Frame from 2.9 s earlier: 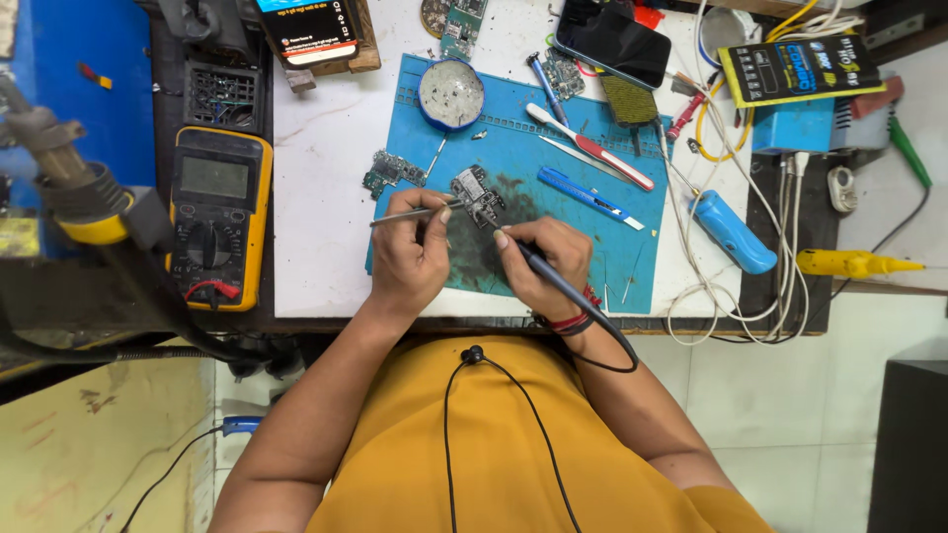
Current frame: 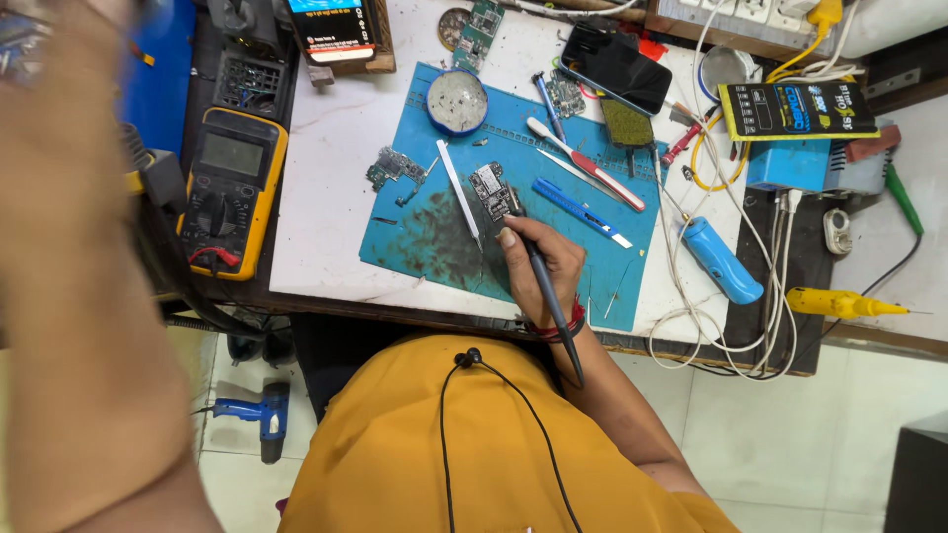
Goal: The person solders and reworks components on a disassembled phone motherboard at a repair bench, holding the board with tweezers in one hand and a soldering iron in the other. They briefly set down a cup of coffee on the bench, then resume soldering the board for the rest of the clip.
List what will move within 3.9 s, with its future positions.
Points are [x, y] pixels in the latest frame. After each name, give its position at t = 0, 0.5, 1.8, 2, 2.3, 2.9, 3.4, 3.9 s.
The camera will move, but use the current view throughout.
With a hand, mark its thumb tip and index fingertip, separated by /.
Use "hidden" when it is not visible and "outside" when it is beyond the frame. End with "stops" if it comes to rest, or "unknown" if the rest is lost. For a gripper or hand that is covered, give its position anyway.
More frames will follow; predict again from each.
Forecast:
dark soldering iron: [541, 272] [536, 271] [521, 235] [524, 243] [534, 263] [537, 245] [549, 275] [539, 277]
black phone motherboard with silver shields: [496, 195] [496, 195] [493, 183] [501, 194] [504, 208] [486, 218] [486, 226] [488, 225]
right hand: [507, 232]/[509, 217] [501, 230]/[503, 215] [497, 209]/[517, 175] [501, 222]/[519, 193] [508, 229]/[525, 207] [507, 222]/[535, 184] [522, 245]/[524, 239] [505, 246]/[509, 246]

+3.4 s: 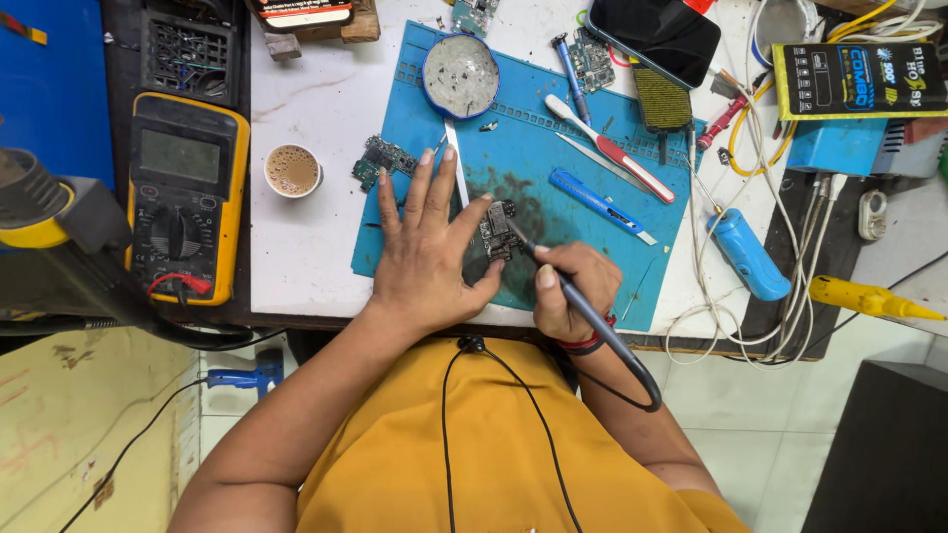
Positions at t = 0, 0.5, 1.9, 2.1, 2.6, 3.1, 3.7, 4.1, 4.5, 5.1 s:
dark soldering iron: [576, 298] [566, 300] [571, 299] [569, 280] [533, 270] [510, 259] [544, 314] [655, 236] [570, 277] [544, 287]
metal tweezers: [459, 170] [459, 170] [459, 170] [459, 170] [447, 167] [443, 221] [475, 282] [381, 217] [395, 214] [412, 222]
black phone motherboard with silver shields: [499, 230] [502, 229] [500, 231] [501, 234] [498, 229] [479, 213] stops
left hand: [497, 267]/[486, 201] [497, 267]/[489, 202] [496, 267]/[484, 201] [471, 232]/[455, 197] [464, 222]/[440, 185] [435, 296]/[405, 275] [477, 315]/[474, 280] [432, 247]/[428, 230] [442, 220]/[433, 215] [447, 216]/[443, 212]
right hand: [546, 264]/[547, 253] [526, 264]/[530, 261] [534, 262]/[534, 249] [543, 240]/[548, 216] [497, 255]/[520, 216] [477, 244]/[501, 206] [488, 287]/[511, 256] [639, 214]/[647, 171] [527, 234]/[529, 234] [501, 239]/[507, 243]

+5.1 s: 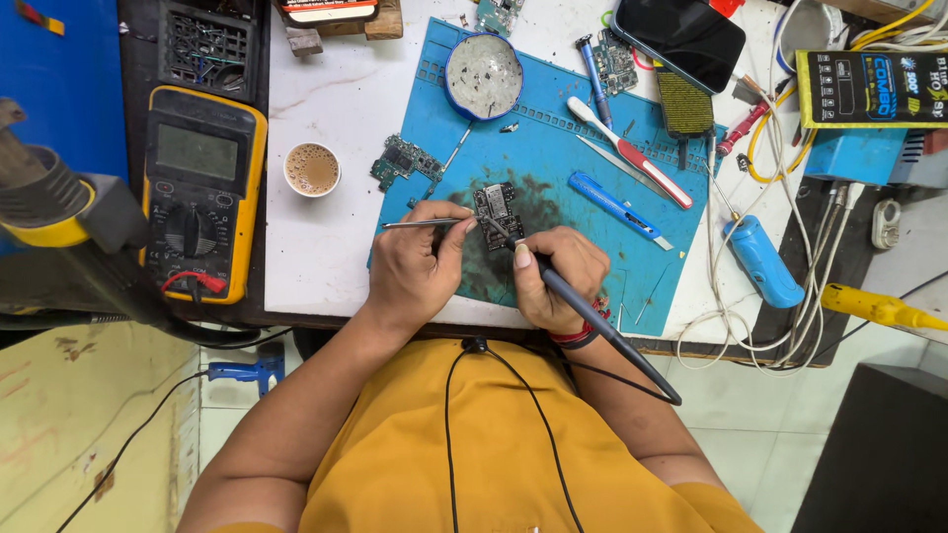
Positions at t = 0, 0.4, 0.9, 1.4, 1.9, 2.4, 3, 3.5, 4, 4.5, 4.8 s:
dark soldering iron: [566, 293] [564, 289] [564, 290] [567, 289] [510, 257] [572, 277] [560, 280] stops
right hand: [524, 244]/[529, 248] [522, 241]/[527, 246] [522, 240]/[528, 246] [526, 239]/[532, 238] [490, 242]/[500, 193] [534, 243]/[534, 235] [516, 247]/[519, 242] stops

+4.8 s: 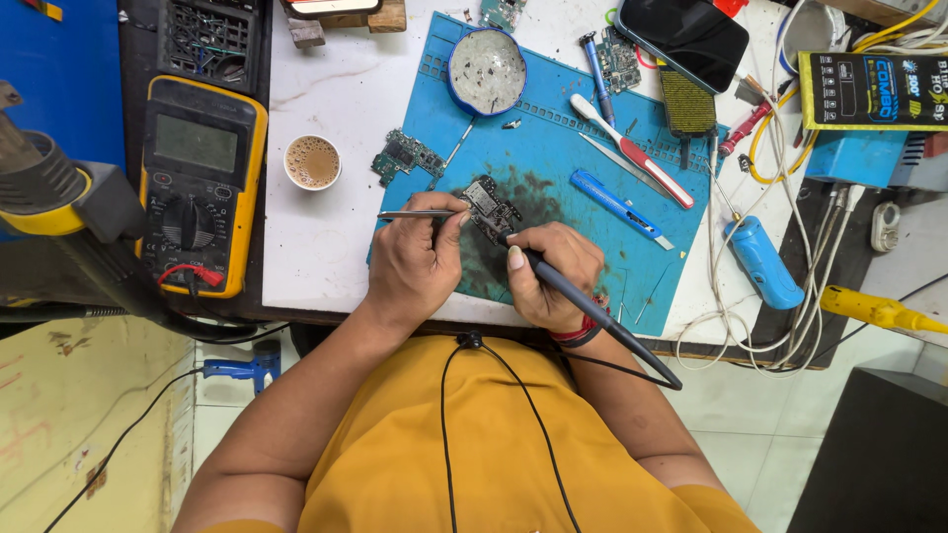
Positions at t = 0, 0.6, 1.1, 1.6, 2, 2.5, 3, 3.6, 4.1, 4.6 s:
dark soldering iron: [557, 281] [557, 284] [556, 283] [556, 285] [554, 285] [553, 285] [554, 286] [554, 286] [559, 291] [517, 265]
right hand: [516, 245]/[519, 241] [514, 246]/[518, 242] [513, 248]/[515, 241] [512, 248]/[515, 241] [510, 249]/[515, 242] [509, 249]/[514, 242] [510, 249]/[514, 242] [512, 250]/[517, 244] [515, 243]/[518, 230] [499, 253]/[502, 214]

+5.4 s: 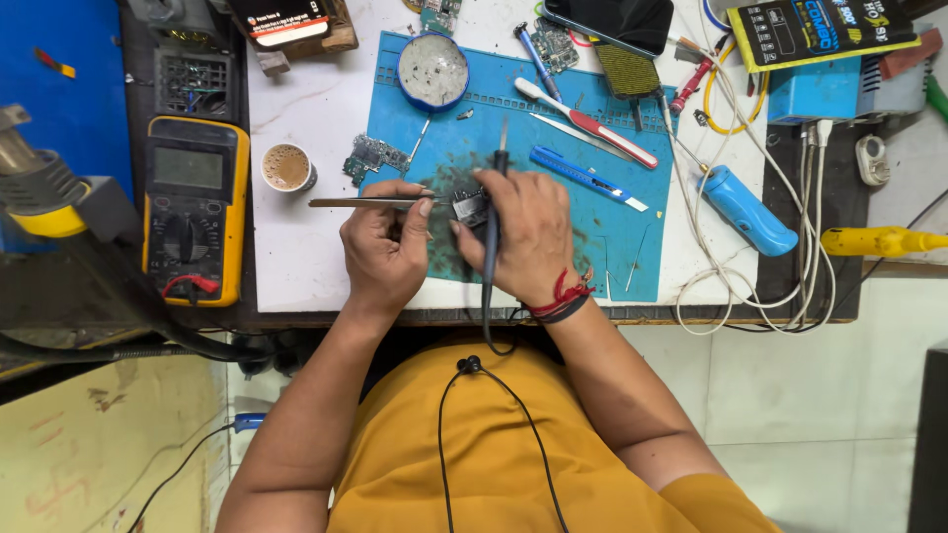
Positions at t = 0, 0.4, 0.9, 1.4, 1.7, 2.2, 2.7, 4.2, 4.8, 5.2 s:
dark soldering iron: [493, 225] [496, 223] [529, 238] [537, 236] [559, 261] [553, 258] stops
metal tweezers: [373, 203] [361, 206] [403, 195] [413, 197] [423, 197] stops
left hand: [425, 199]/[416, 190] [419, 202]/[409, 191] [453, 197]/[449, 193] [458, 199]/[451, 194] stops
right hand: [456, 229]/[476, 171] [462, 232]/[480, 169] [489, 233]/[510, 185] [508, 215]/[529, 179] [519, 231]/[522, 221] [509, 229]/[514, 222] stops

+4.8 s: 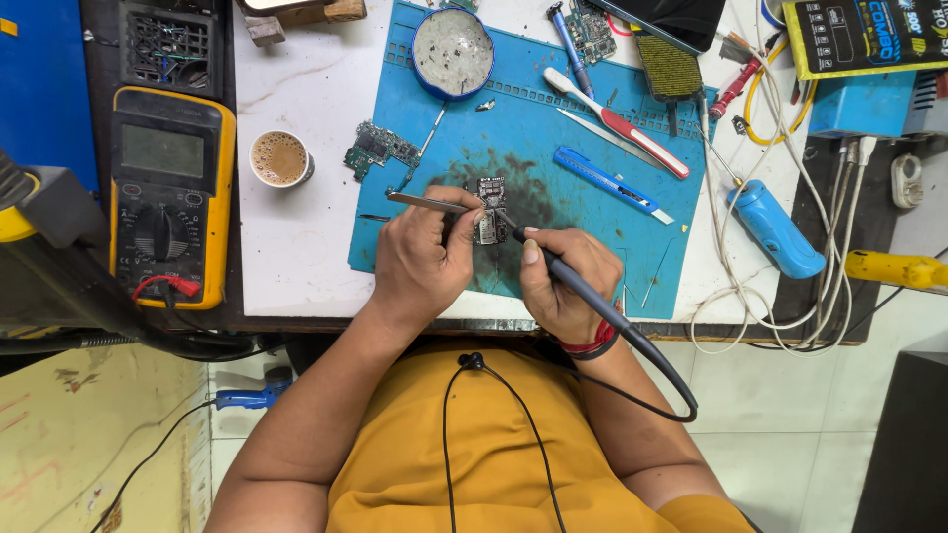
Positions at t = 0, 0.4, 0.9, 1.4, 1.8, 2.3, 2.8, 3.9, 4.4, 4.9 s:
dark soldering iron: [572, 280] [572, 278] [559, 257] [525, 251] [543, 257] [586, 280] stops
right hand: [529, 241]/[534, 235] [530, 241]/[535, 236] [529, 236]/[536, 200] [487, 250]/[513, 193] [508, 234]/[546, 195] [545, 246]/[542, 241] [536, 243]/[536, 238] [537, 243]/[539, 243] stops

